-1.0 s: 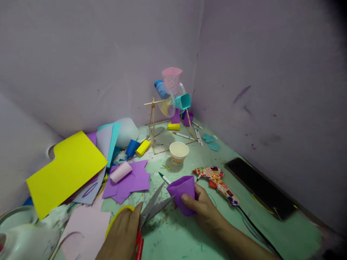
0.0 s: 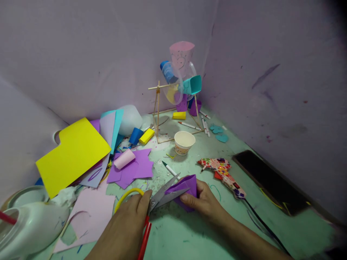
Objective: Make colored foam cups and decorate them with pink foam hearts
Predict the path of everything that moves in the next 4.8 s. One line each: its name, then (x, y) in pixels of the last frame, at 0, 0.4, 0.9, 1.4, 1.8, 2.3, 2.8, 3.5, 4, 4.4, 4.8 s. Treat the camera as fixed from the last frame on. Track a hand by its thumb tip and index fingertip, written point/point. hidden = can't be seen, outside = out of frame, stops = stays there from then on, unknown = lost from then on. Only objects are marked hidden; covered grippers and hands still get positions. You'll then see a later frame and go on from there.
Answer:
scissors with red and yellow handles: (149, 209) (148, 209) (149, 209) (151, 210) (154, 211) (153, 211) (155, 213) (155, 214) (128, 193) (152, 198) (150, 205)
purple foam cup: (185, 191) (186, 191) (186, 191) (187, 193) (185, 198) (186, 199) (184, 203) (185, 203) (179, 190) (170, 195) (170, 199)
left hand: (136, 218)/(150, 192) (133, 217)/(149, 194) (139, 221)/(152, 196) (140, 220)/(152, 197) (140, 225)/(153, 197) (139, 220)/(154, 199) (143, 222)/(157, 199) (138, 222)/(155, 199) (140, 195)/(139, 188) (169, 206)/(155, 187) (166, 208)/(153, 192)
right hand: (180, 196)/(175, 191) (179, 195)/(176, 190) (177, 199)/(176, 194) (176, 200)/(176, 197) (172, 206)/(173, 202) (172, 207)/(172, 203) (167, 213)/(165, 207) (168, 214)/(168, 207) (173, 198)/(172, 181) (168, 219)/(166, 178) (168, 213)/(165, 188)

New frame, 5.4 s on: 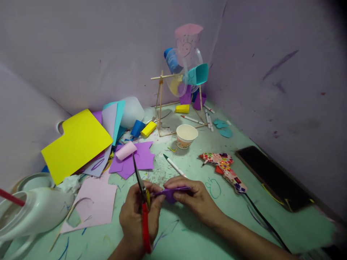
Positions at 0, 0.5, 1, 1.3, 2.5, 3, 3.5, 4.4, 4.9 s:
scissors with red and yellow handles: (144, 200) (147, 204) (137, 200) (129, 188) hidden hidden (144, 204) (145, 206) (147, 204)
purple foam cup: (171, 194) (177, 195) (172, 200) (173, 191) (182, 187) (181, 188) (183, 187) stops
left hand: (160, 192)/(151, 189) (159, 197)/(155, 195) (160, 198)/(148, 194) (151, 186)/(136, 181) unknown
right hand: (171, 196)/(167, 189) (169, 200)/(167, 196) (174, 207)/(165, 201) (176, 198)/(166, 192) (183, 191)/(183, 186) (182, 191)/(182, 187) (181, 192)/(182, 188) (181, 191)/(181, 186) (174, 196)/(178, 191)

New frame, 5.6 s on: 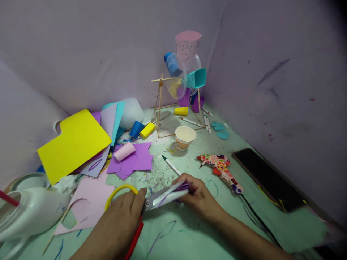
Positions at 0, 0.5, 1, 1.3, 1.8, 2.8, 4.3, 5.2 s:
scissors with red and yellow handles: (145, 205) (148, 205) (149, 206) (149, 207) (124, 187) (132, 187) (159, 195) (129, 180)
purple foam cup: (182, 189) (181, 190) (182, 191) (178, 197) (173, 191) (171, 188) (170, 209) (178, 184)
left hand: (130, 212)/(145, 193) (132, 212)/(147, 194) (132, 213)/(148, 194) (131, 214)/(147, 196) (124, 186)/(124, 182) (141, 193)/(132, 182) (163, 206)/(163, 194) (135, 180)/(129, 174)
right hand: (172, 199)/(174, 192) (170, 199)/(171, 196) (169, 198)/(172, 195) (169, 198)/(173, 195) (176, 196)/(175, 186) (169, 205)/(165, 176) (168, 222)/(160, 201) (173, 194)/(169, 174)

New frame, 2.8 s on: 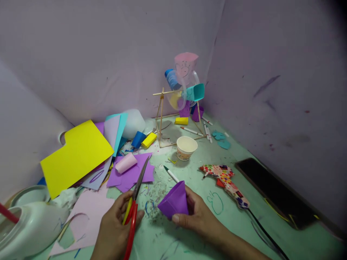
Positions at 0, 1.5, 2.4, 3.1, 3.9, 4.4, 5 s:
scissors with red and yellow handles: (134, 200) (162, 210) (131, 193) (125, 197) (116, 204) stops
purple foam cup: (175, 202) (174, 226) (182, 197) (175, 201) (164, 228) (172, 208) (98, 191)
left hand: (144, 208)/(134, 195) (167, 223)/(166, 209) (137, 193)/(131, 187) unknown
right hand: (173, 221)/(168, 189) (173, 241)/(163, 217) (177, 210)/(172, 187) (171, 225)/(164, 197) (167, 235)/(154, 217) (171, 226)/(167, 198) (138, 165)/(146, 160)

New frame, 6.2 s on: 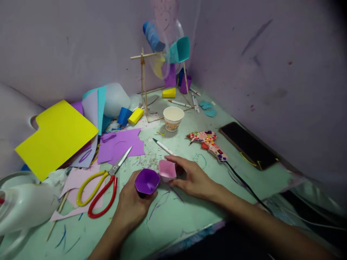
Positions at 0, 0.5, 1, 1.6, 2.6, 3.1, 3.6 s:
purple foam cup: (147, 182) (144, 181) (146, 180) (150, 184) (142, 178) (125, 172) hidden
small pink foam cup: (168, 170) (164, 173) (168, 172) (171, 177) (177, 160) (147, 139) (142, 119)
left hand: (154, 186)/(150, 175) (157, 185)/(150, 178) (157, 185)/(150, 178) (159, 190)/(152, 179) (152, 190)/(149, 183) (137, 176)/(136, 170) unknown
right hand: (169, 184)/(164, 160) (168, 184)/(164, 169) (173, 183)/(166, 168) (173, 186)/(167, 171) (182, 171)/(173, 164) (147, 148)/(144, 139) (137, 120)/(146, 117)

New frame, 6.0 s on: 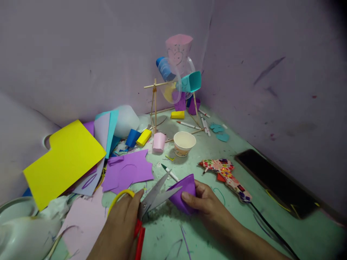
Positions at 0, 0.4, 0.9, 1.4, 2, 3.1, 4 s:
scissors with red and yellow handles: (141, 212) (145, 217) (145, 217) (145, 218) (144, 218) (148, 216) (149, 217)
purple foam cup: (183, 194) (182, 196) (183, 197) (183, 197) (184, 197) (185, 199) (183, 202)
left hand: (128, 217)/(143, 192) (128, 226)/(147, 199) (129, 222)/(143, 196) unknown
right hand: (182, 195)/(178, 191) (179, 202)/(176, 197) (181, 203)/(176, 197) (179, 203)/(176, 197) (178, 202)/(176, 199) (177, 204)/(177, 201) (174, 207)/(174, 206)

